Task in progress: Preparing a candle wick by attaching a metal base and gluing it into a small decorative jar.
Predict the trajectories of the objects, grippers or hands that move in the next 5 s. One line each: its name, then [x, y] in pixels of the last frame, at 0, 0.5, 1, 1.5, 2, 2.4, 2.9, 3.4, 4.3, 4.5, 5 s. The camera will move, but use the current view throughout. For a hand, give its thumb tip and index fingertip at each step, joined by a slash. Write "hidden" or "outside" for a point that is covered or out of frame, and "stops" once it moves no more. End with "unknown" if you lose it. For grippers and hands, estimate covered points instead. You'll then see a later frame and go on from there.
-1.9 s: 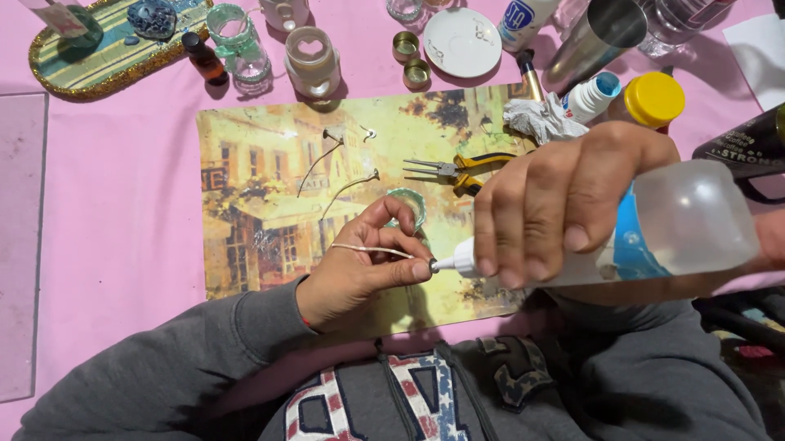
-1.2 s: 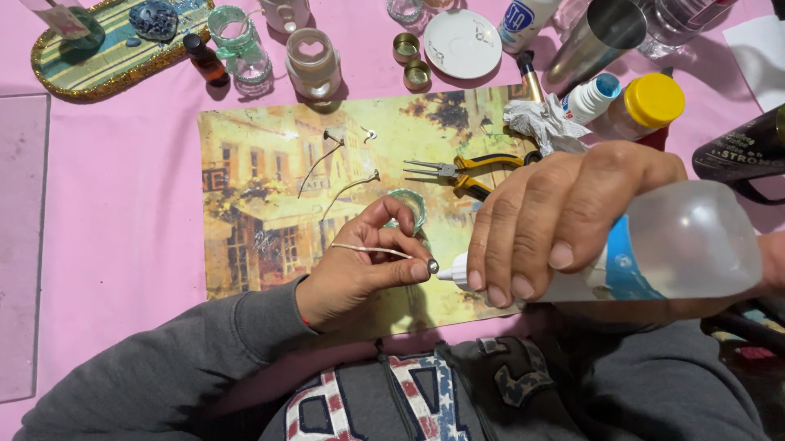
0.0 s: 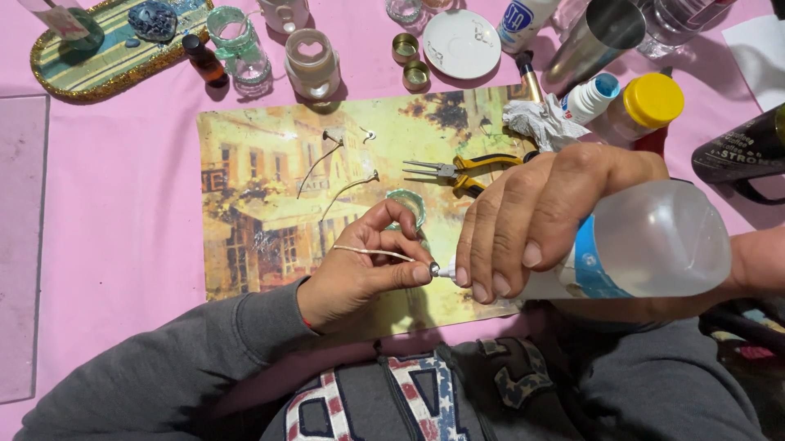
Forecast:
clear plastic glue bottle: [595, 249] [589, 250] [605, 250] [600, 252] [594, 211] [556, 213] [573, 201] [604, 234] [610, 244] [607, 246] [599, 258]
right hand: [655, 309]/[543, 255] [664, 283]/[537, 259] [682, 288]/[564, 255] [675, 287]/[565, 255] [629, 290]/[540, 201] [553, 336]/[505, 159] [782, 169]/[517, 214] [701, 270]/[578, 252] [735, 260]/[577, 266] [705, 270]/[575, 269] [685, 283]/[569, 278]

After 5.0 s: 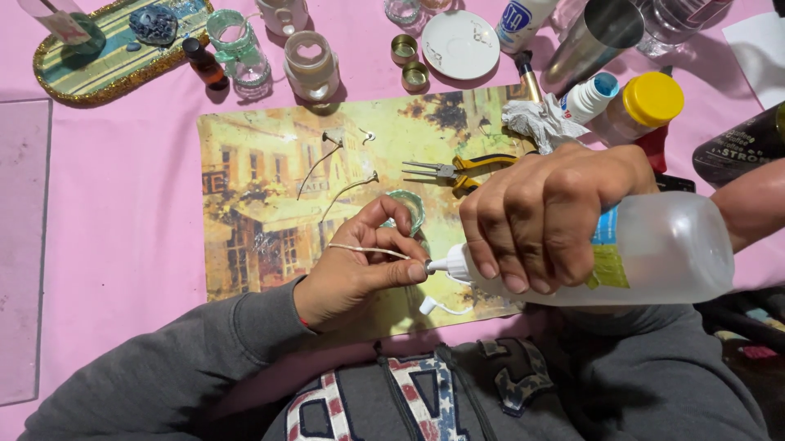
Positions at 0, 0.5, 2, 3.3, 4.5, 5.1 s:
clear plastic glue bottle: [601, 252] [597, 256] [598, 255] [595, 236] [519, 105] [461, 89]
candle wick with metal base: [379, 250] [379, 250] [378, 250] [376, 246] [357, 216] [360, 199]
left hand: [419, 275]/[402, 235] [419, 276]/[404, 234] [418, 278]/[403, 235] [422, 266]/[399, 225] [401, 231]/[390, 198] [386, 207]/[397, 195]
right hand: [688, 276]/[570, 273] [619, 265]/[573, 278] [603, 263]/[575, 275] [686, 270]/[570, 273] [469, 127]/[474, 107] [436, 132]/[436, 115]

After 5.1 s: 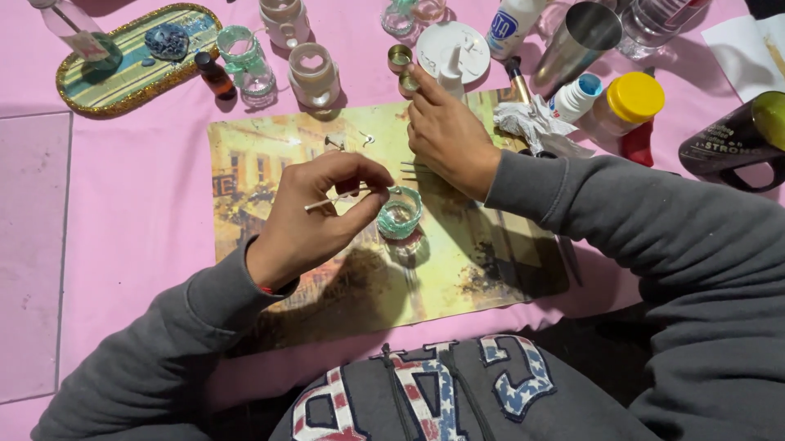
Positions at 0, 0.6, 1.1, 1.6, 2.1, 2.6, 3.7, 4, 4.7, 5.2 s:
clear plastic glue bottle: [450, 88] [453, 103] [434, 133] stops
candle wick with metal base: [352, 194] [364, 184] [380, 185] [399, 194] [399, 204] [395, 216] [392, 218] hidden hidden hidden
left hand: [377, 200]/[387, 188] [382, 192]/[394, 181] [382, 201]/[374, 159] [401, 208]/[412, 170] [405, 215]/[404, 206] [398, 225]/[396, 219] [388, 219]/[397, 213] [389, 223]/[390, 220] [380, 226]/[374, 230] [376, 225]/[371, 231]
right hand: [429, 131]/[429, 115] [422, 121]/[426, 113] [435, 150]/[414, 114] [409, 189]/[406, 184] [413, 208]/[408, 199] [403, 213]/[400, 214] [431, 212]/[429, 196] [396, 209]/[392, 210] [390, 212]/[389, 219] [383, 216]/[386, 222]

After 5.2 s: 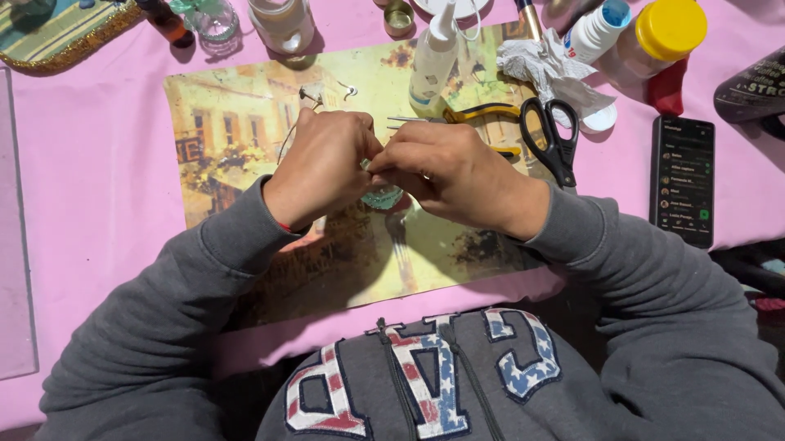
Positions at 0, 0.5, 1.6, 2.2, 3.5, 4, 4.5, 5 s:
left hand: [372, 176]/[366, 184] [370, 176]/[365, 186] [374, 183]/[366, 190] [373, 181]/[377, 183] [372, 188]/[381, 192] [377, 187]/[387, 186] stops
right hand: [377, 167]/[380, 174] [378, 171]/[381, 176] [378, 169]/[382, 181] [382, 168]/[377, 177] [381, 174]/[380, 187] [382, 174]/[381, 186] [385, 170]/[379, 190] [421, 158]/[414, 155]

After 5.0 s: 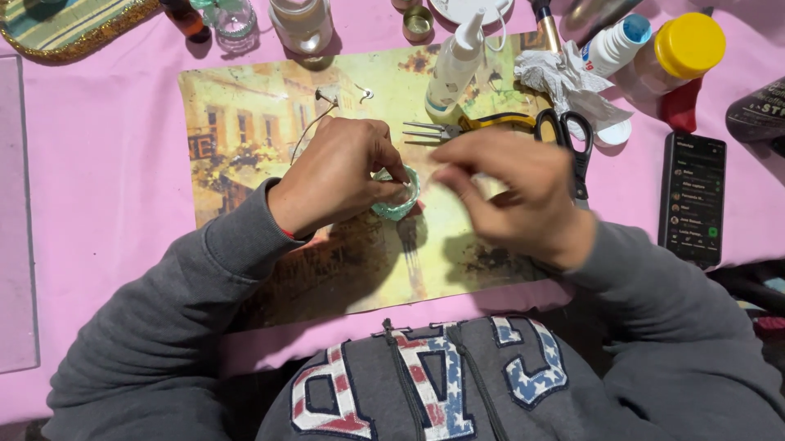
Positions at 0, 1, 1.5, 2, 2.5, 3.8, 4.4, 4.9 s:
black-handled scissors: [570, 149] [585, 160] [600, 182] [466, 178] [419, 179] [411, 187] [413, 202] [414, 197]
right hand: [437, 165]/[430, 162] [581, 152]/[599, 115] [662, 186]/[654, 165] [475, 180]/[480, 165] [426, 181]/[419, 171] [417, 194]/[404, 181] [414, 204]/[407, 194] [418, 201]/[408, 188]

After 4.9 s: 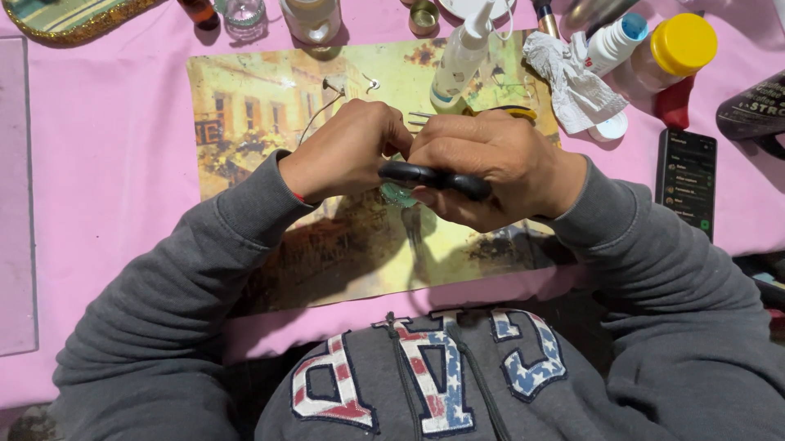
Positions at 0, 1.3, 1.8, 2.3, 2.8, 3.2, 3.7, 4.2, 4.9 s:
black-handled scissors: [429, 179] [434, 178] [435, 179] [433, 180] [432, 180] [431, 181] [431, 182] [437, 200] [437, 197]
right hand: [426, 187]/[417, 174] [430, 188]/[416, 170] [431, 186]/[420, 175] [426, 191]/[419, 180] [425, 191]/[419, 177] [426, 191]/[417, 177] [427, 193]/[418, 179] [432, 206]/[412, 193] [434, 204]/[414, 190]

